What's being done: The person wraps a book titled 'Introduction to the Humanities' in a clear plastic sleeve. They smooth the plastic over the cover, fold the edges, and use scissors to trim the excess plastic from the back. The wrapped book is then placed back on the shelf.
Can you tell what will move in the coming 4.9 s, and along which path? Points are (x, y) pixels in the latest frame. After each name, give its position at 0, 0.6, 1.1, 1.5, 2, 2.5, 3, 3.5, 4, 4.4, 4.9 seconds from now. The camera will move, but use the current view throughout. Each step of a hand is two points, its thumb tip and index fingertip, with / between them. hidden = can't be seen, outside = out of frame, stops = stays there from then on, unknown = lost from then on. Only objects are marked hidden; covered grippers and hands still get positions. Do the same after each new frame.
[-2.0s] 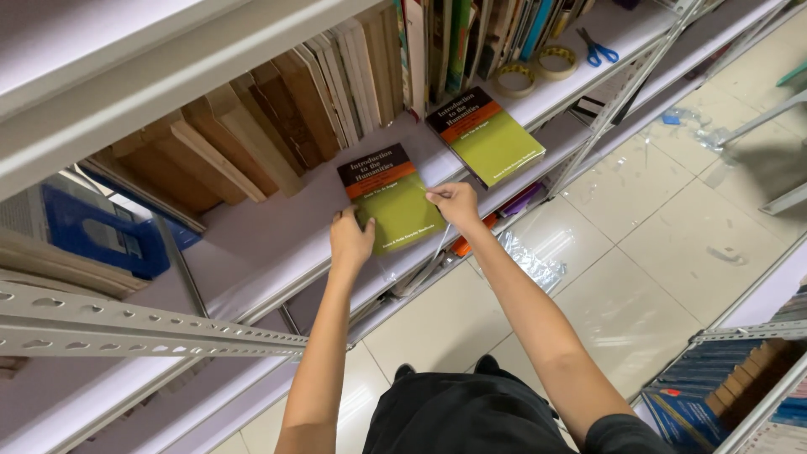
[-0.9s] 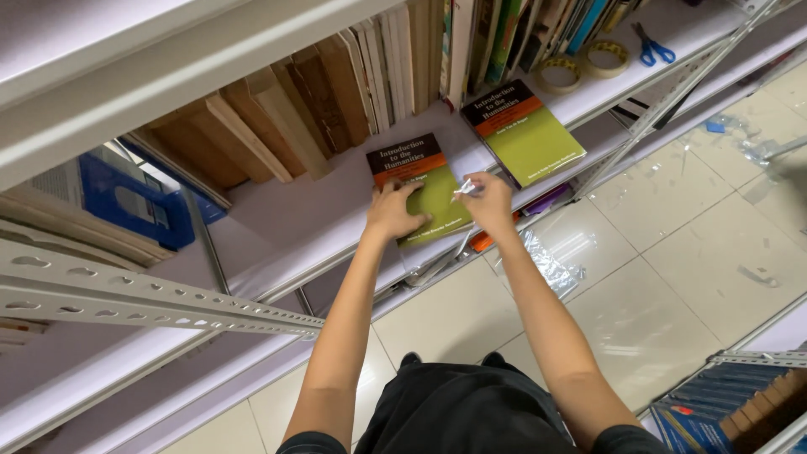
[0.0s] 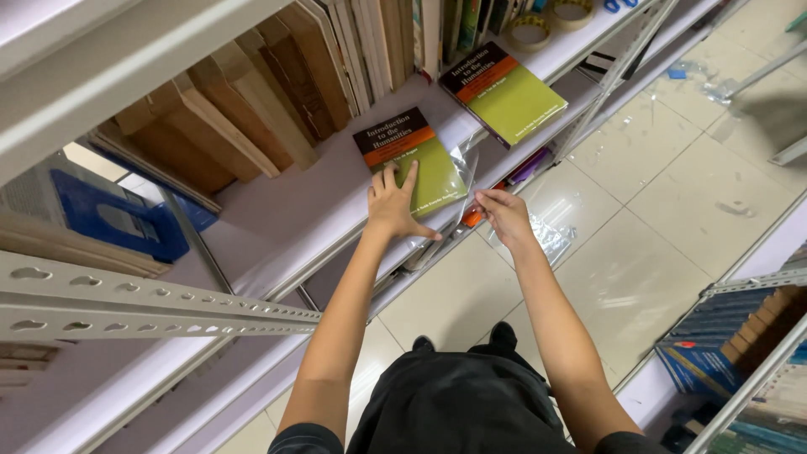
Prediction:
green, orange and maroon Humanities book: (410, 163) (412, 164) (417, 167) (415, 163) (415, 172) (414, 189) (400, 197) (397, 183) (381, 185) stops
clear plastic cover sheet: (426, 174) (422, 174) (424, 179) (424, 175) (419, 178) (417, 192) (404, 196) (400, 186) (383, 192) (380, 191) (386, 189)
left hand: (435, 243)/(412, 162) (432, 201)/(411, 170) (391, 164)/(380, 168) (400, 160)/(395, 157) (404, 188)/(391, 172) (410, 208)/(403, 193) (395, 209)/(388, 192) (386, 191)/(384, 177) (367, 179)/(366, 173) (359, 176)/(367, 171) (364, 177)/(358, 171)
right hand: (481, 196)/(476, 192) (457, 176)/(461, 167) (461, 162)/(461, 163) (462, 158)/(459, 155) (461, 161)/(457, 149) (456, 165)/(458, 161) (444, 169)/(441, 164) (442, 162)/(435, 159) (416, 166)/(415, 167) stops

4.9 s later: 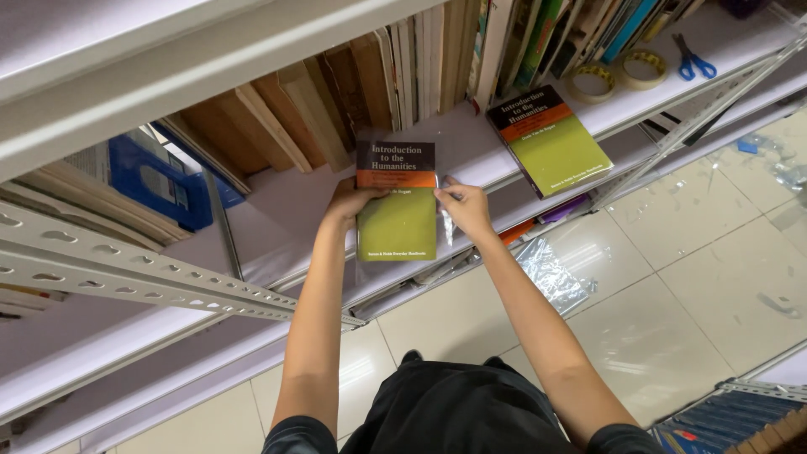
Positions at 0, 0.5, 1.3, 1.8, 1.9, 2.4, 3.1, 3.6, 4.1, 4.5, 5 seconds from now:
green, orange and maroon Humanities book: (396, 201) (394, 206) (383, 204) stops
left hand: (385, 189)/(381, 182) (384, 193)/(354, 173) (424, 208)/(411, 191) (422, 208)/(408, 190) (425, 211)/(411, 192) (424, 215)/(412, 196) (423, 226)/(419, 207) (423, 224)/(418, 206) (424, 225)/(418, 210) (421, 228)/(416, 208) (417, 231)/(413, 208)
right hand: (437, 191)/(437, 192) (431, 197)/(432, 197) (453, 202)/(463, 196) (452, 207)/(462, 205) (453, 209)/(462, 205) (450, 202)/(451, 206) (455, 199)/(452, 206) (453, 195)/(462, 204) (439, 187)/(442, 195) (432, 198)/(433, 204) (432, 197)/(432, 202)

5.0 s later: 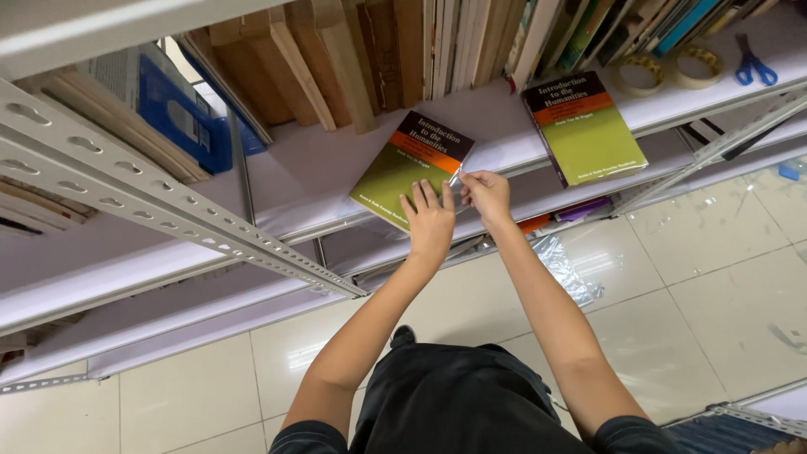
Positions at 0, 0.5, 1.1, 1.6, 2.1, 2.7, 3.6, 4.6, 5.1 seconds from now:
green, orange and maroon Humanities book: (412, 170) (418, 159) (421, 156) (418, 159) (425, 163) (460, 179) (451, 137) (428, 162) (425, 158)
clear plastic cover sheet: (417, 177) (424, 169) (428, 169) (425, 170) (431, 174) (460, 185) (459, 143) (439, 169) (440, 163)
left hand: (441, 206)/(441, 182) (421, 201)/(436, 179) (413, 203)/(434, 180) (414, 205)/(434, 181) (424, 208)/(429, 188) (467, 227)/(471, 206) (413, 196)/(424, 186) (409, 232)/(407, 199) (405, 196)/(403, 196)
right hand: (461, 174)/(460, 179) (459, 181)/(458, 185) (475, 187)/(477, 189) (484, 183)/(476, 193) (460, 187)/(463, 189) (488, 190)/(506, 195) (470, 158)/(477, 157) (438, 208)/(436, 204) (446, 179)/(449, 177)

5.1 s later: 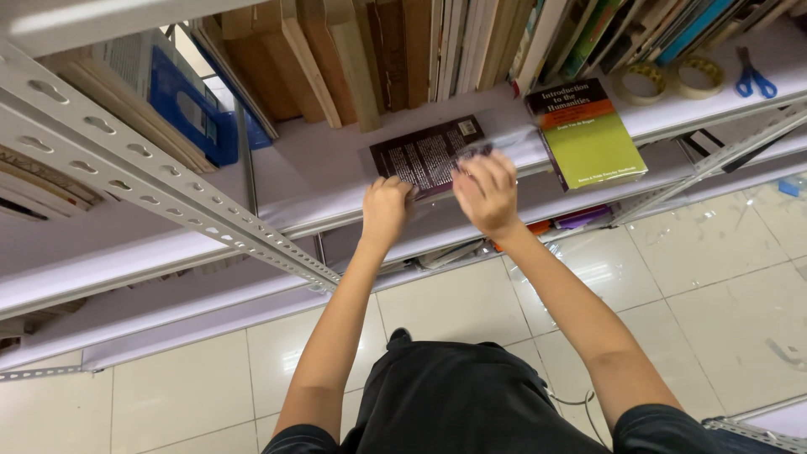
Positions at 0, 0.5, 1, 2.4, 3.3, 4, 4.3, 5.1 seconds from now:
green, orange and maroon Humanities book: (585, 132) (585, 132) (585, 132) (585, 132) (585, 132) (585, 132) (586, 135) (633, 115)
left hand: (411, 194)/(409, 194) (420, 209)/(412, 198) (413, 202)/(410, 190) (418, 196)/(410, 182) (432, 249)/(436, 233) (420, 222)/(403, 197) (426, 222)/(401, 198) (419, 219)/(401, 196)
right hand: (452, 176)/(455, 175) (444, 217)/(443, 204) (453, 207)/(446, 197) (444, 202)/(441, 192) (434, 210)/(409, 192) (501, 210)/(497, 202) (605, 169)/(588, 163) (676, 128)/(660, 126)

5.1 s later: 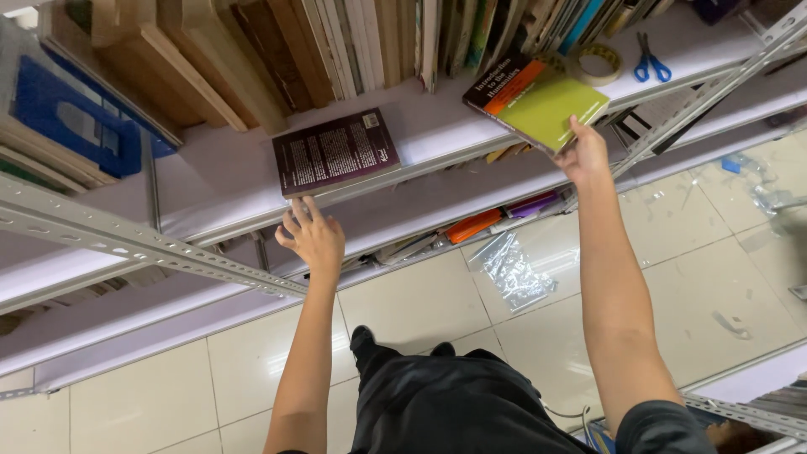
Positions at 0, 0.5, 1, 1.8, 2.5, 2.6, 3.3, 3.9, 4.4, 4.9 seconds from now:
green, orange and maroon Humanities book: (337, 154) (337, 157) (339, 155) (335, 153) (333, 148) (333, 148) (332, 147) (330, 144) (327, 141) (329, 137)
clear plastic cover sheet: (343, 156) (343, 159) (346, 158) (341, 157) (348, 150) (347, 150) (346, 148) (340, 146) (335, 143) (337, 139)
small piece of clear tape: hidden hidden hidden hidden hidden hidden hidden (418, 175) (339, 183) (335, 182)
left hand: (329, 221)/(305, 198) (327, 216)/(300, 189) (308, 209)/(290, 169) (351, 215)/(333, 184) (331, 197)/(317, 152) (331, 196)/(316, 146) (330, 188)/(312, 131) (333, 186)/(312, 129) (328, 185)/(311, 130) (327, 192)/(312, 128)
right hand: (572, 115)/(562, 114) (523, 162)/(540, 157) (351, 207)/(341, 193) (357, 200)/(346, 186) (392, 190)/(386, 179) (422, 183)/(422, 173) (495, 163)/(494, 164) (434, 168)/(432, 171) (343, 177)/(350, 180) (340, 173)/(349, 176)

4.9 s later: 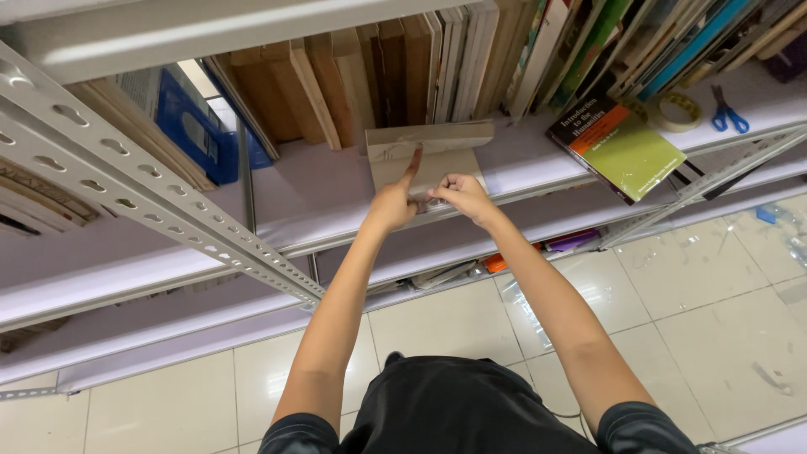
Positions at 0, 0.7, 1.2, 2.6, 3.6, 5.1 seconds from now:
clear plastic cover sheet: (435, 159) (432, 164) (433, 164) (438, 164) (450, 166) (464, 167)
left hand: (416, 208)/(414, 147) (417, 206)/(413, 149) (418, 205)/(412, 150) (431, 197)/(416, 151) (423, 201)/(420, 155) (414, 210)/(423, 164)
right hand: (431, 191)/(437, 194) (443, 194)/(451, 192) (444, 195)/(450, 193) (450, 198)/(460, 187) (434, 221)/(430, 206) (468, 221)/(461, 190)

